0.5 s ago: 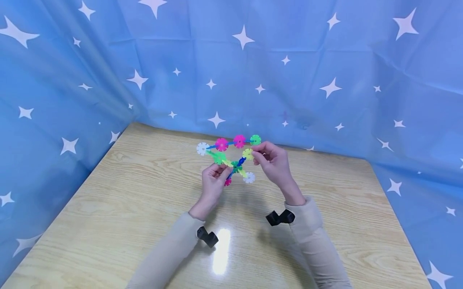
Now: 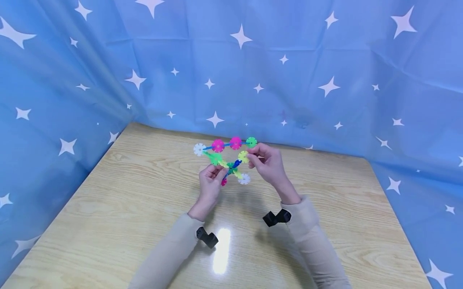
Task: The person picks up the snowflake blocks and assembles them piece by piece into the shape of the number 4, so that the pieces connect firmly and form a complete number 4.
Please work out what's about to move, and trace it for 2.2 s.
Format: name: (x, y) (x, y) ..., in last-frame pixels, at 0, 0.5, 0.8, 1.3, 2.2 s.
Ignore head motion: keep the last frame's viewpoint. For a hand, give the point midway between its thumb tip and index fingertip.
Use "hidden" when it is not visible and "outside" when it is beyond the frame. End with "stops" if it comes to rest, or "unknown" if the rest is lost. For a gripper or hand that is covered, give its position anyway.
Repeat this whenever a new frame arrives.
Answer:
colorful snowflake block number 4: (227, 157) (230, 159) (228, 156) (235, 158) (247, 178)
left hand: (233, 170) (236, 172) (237, 167) (245, 167) (245, 170)
right hand: (253, 155) (255, 155) (256, 154) (255, 166) (266, 184)

